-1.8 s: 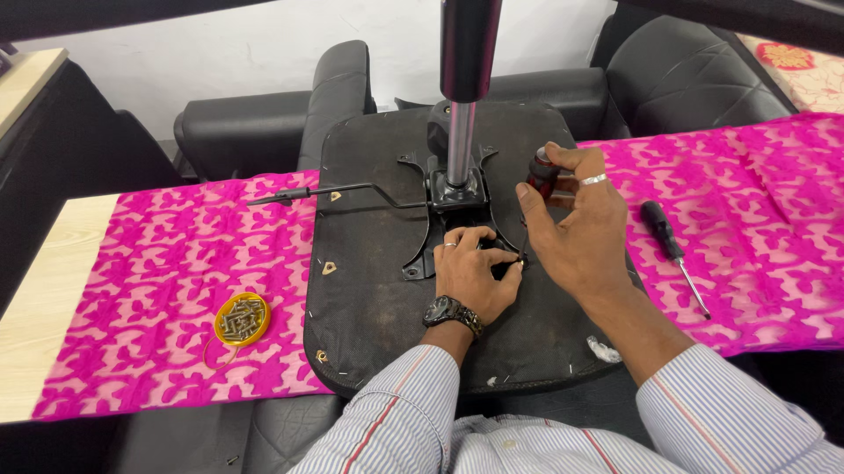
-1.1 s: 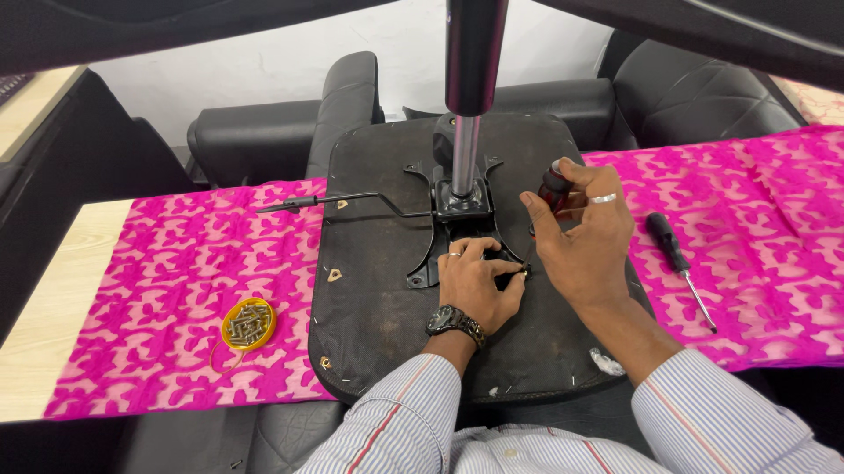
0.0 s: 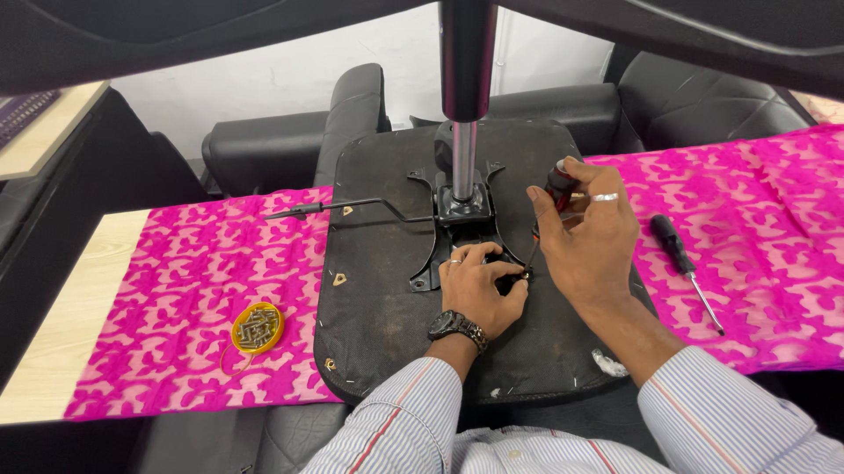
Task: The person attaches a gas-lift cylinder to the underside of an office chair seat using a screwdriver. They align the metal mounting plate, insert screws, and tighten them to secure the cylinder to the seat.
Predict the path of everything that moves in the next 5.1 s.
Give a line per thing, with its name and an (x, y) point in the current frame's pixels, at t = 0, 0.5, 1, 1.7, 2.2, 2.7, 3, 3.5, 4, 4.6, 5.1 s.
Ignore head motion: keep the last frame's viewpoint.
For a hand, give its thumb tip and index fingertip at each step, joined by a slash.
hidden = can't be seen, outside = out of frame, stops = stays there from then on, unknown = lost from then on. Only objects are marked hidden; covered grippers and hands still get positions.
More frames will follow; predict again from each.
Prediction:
red and black screwdriver: (557, 195) (525, 265) (442, 278) (281, 273) (265, 310) (246, 305) (243, 308) (245, 284) (227, 291) stops
black office chair seat: (468, 259) (468, 259) (468, 259) (468, 259) (468, 259) (468, 259) (468, 259) (468, 259) (468, 259) (451, 260) (451, 258)
left hand: (521, 286)/(519, 272) (546, 266)/(534, 285) (497, 261)/(493, 279) (344, 266)/(334, 279) (297, 332)/(288, 326) (277, 326)/(268, 317) (275, 326)/(268, 326) (304, 302)/(285, 286) (363, 275)/(325, 273) (358, 276)/(328, 288) (361, 273)/(332, 285)
right hand: (533, 193)/(568, 165) (530, 208)/(565, 182) (478, 234)/(499, 198) (437, 292)/(439, 286) (440, 286)/(443, 283) (443, 280)/(447, 279) (443, 280)/(448, 279) (444, 279)/(447, 279) (476, 243)/(483, 239) (440, 127)/(452, 150) (456, 200)/(471, 181)

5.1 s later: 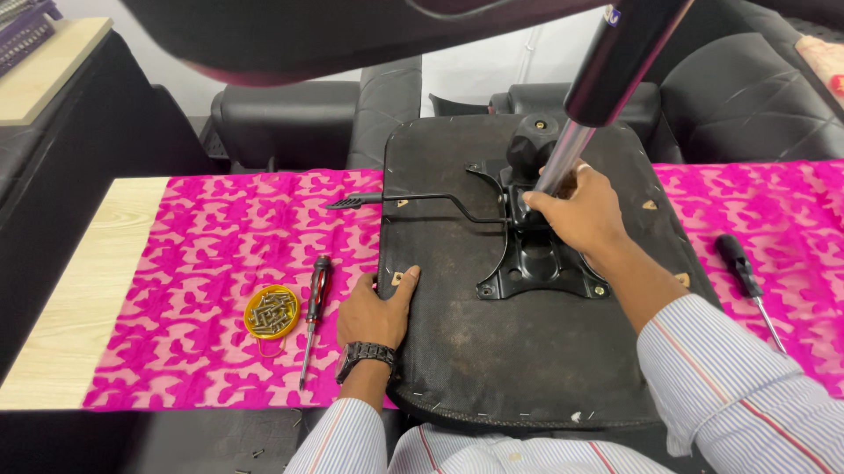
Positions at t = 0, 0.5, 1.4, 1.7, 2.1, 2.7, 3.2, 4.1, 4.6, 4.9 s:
red and black screwdriver: (315, 305) (315, 305) (330, 284) (400, 266) (522, 328) (522, 322) (524, 323) (414, 294) (383, 307) (366, 310)
black office chair seat: (534, 266) (559, 273) (559, 273) (559, 273) (559, 273) (559, 273) (559, 273) (559, 273) (551, 273) (552, 274)
left hand: (417, 272)/(377, 281) (358, 273)/(336, 278) (314, 288)/(293, 286) (382, 245)/(360, 236) (425, 266)/(420, 261) (283, 316)/(268, 305) (285, 305)/(269, 302) (399, 276)/(384, 300) (391, 292)/(372, 325) (383, 289)/(374, 326)
right hand: (530, 199)/(546, 179) (555, 265)/(574, 210) (544, 271)/(575, 208) (542, 251)/(570, 218) (499, 245)/(504, 264) (507, 252)/(510, 270) (506, 254)/(510, 268) (548, 155)/(613, 145) (533, 115)/(554, 140) (540, 112)/(561, 135)

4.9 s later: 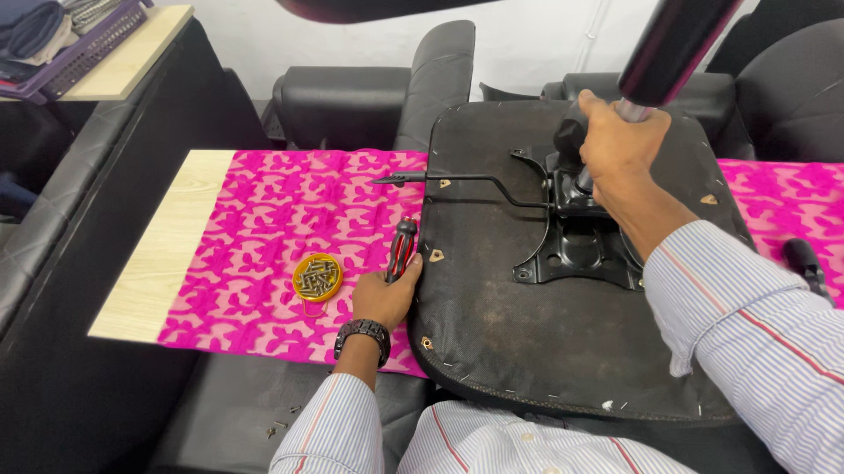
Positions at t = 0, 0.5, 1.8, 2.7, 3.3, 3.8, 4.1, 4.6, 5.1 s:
red and black screwdriver: (400, 254) (396, 265) (384, 221) (430, 292) (342, 272) (374, 353) (380, 359) stops
black office chair seat: (587, 253) (594, 262) (634, 231) (616, 259) (594, 271) (583, 283) (578, 283) (585, 272) (594, 275)
gas-lift cylinder with mounting plate and star base: (622, 125) (634, 114) (681, 70) (639, 84) (583, 121) (555, 150) (554, 157) (558, 162) (565, 158)
left hand: (419, 260)/(408, 296) (419, 262)/(420, 291) (440, 218)/(430, 224) (470, 307)/(455, 316) (392, 258)/(396, 265) (437, 340)/(421, 357) (441, 345)/(426, 357) (442, 344)/(436, 347) (431, 331)/(440, 337)
right hand: (587, 91)/(606, 114) (601, 66)/(652, 82) outside outside (551, 62)/(620, 56) (519, 118)/(570, 102) (526, 135)/(573, 118) (528, 147)/(567, 132) (516, 90)/(546, 106)

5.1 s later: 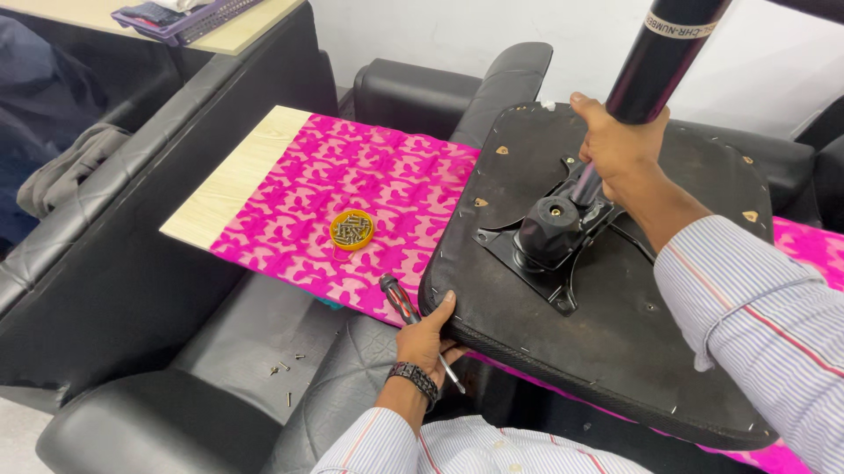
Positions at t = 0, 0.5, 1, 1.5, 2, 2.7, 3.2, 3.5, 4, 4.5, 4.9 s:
red and black screwdriver: (404, 307) (395, 304) (389, 300) (384, 299) (386, 297) (386, 292) (408, 271) (429, 256) (440, 261) (416, 206) (443, 198)
black office chair seat: (607, 263) (599, 261) (594, 263) (592, 264) (590, 267) (587, 258) (588, 260) (598, 261) (594, 257) (591, 254) (594, 250)
gas-lift cylinder with mounting plate and star base: (604, 158) (619, 164) (622, 161) (621, 166) (622, 166) (622, 158) (619, 159) (629, 161) stops
left hand: (450, 296)/(456, 308) (440, 291)/(444, 306) (435, 288)/(439, 300) (432, 285)/(432, 301) (433, 285)/(436, 297) (436, 283)/(433, 293) (434, 277)/(413, 300) (441, 261)/(425, 285) (447, 271)/(433, 282) (426, 216)/(404, 228) (443, 205)/(431, 205)
right hand: (575, 93)/(599, 113) (583, 112)/(621, 127) (583, 124)/(626, 131) (588, 129)/(625, 131) (585, 125)/(627, 131) (592, 101)/(628, 116) (594, 110)/(619, 123) (611, 89)/(630, 115) (619, 104)/(634, 115) (606, 108)/(629, 128) (603, 112)/(625, 128)

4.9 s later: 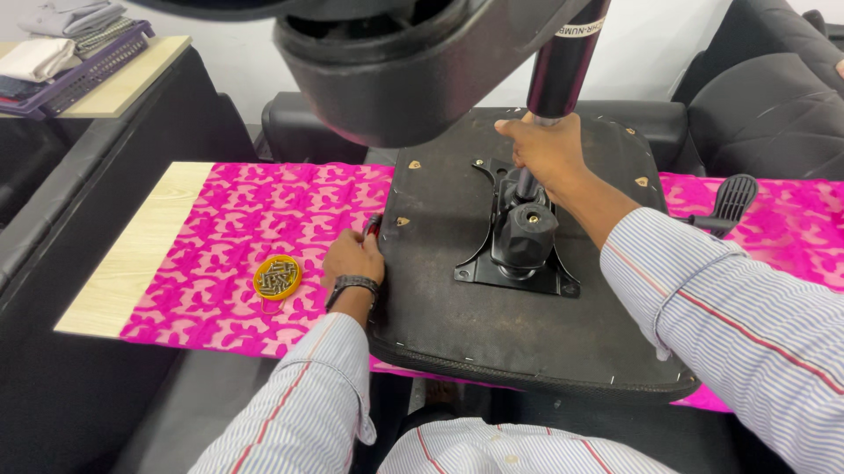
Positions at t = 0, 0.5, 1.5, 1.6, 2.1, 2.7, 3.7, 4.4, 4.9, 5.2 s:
red and black screwdriver: (372, 229) (326, 242) stops
left hand: (373, 237)/(362, 239) (518, 303)/(476, 248) (516, 289)/(468, 255) (516, 290)/(468, 256) (518, 290)/(468, 255) (514, 289)/(474, 255) (504, 169)/(490, 184) (504, 166)/(491, 193) (500, 164)/(488, 193) (497, 165)/(487, 194)
right hand: (501, 123)/(524, 135) (497, 128)/(527, 139) (505, 121)/(525, 126) (524, 119)/(529, 112) (497, 134)/(520, 136) (541, 288)/(575, 244) (554, 268)/(573, 242) (568, 257)/(566, 241) stops

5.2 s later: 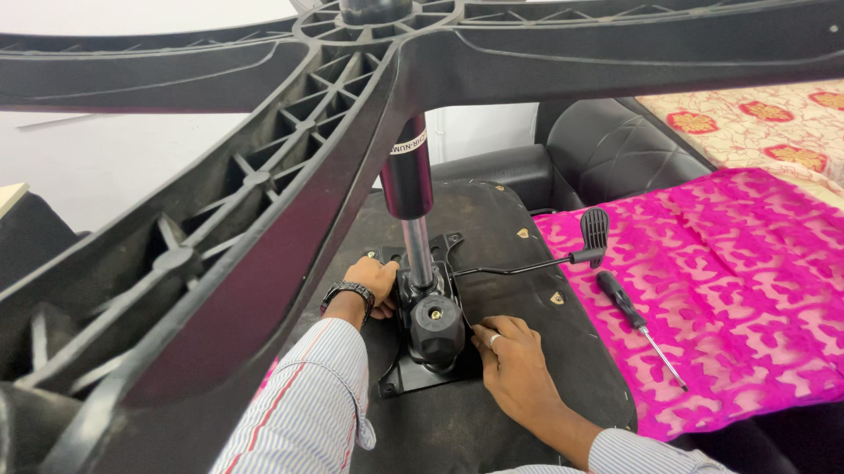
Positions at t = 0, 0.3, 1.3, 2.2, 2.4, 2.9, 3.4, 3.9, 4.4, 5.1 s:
left hand: (392, 263)/(392, 292) (395, 265)/(392, 297) (392, 255)/(384, 275) (394, 258)/(388, 276) (394, 259)/(386, 277) (391, 261)/(387, 283) (392, 261)/(391, 285) (391, 262)/(386, 285) (381, 283)/(379, 305) (426, 391)/(393, 357)
right hand: (482, 344)/(476, 329) (477, 344)/(477, 328) (474, 338)/(475, 321) (480, 340)/(471, 325) (480, 341)/(473, 324) (479, 342)/(469, 328) (482, 338)/(473, 323) (483, 340)/(476, 326) (516, 354)/(507, 318) (514, 367)/(513, 341)

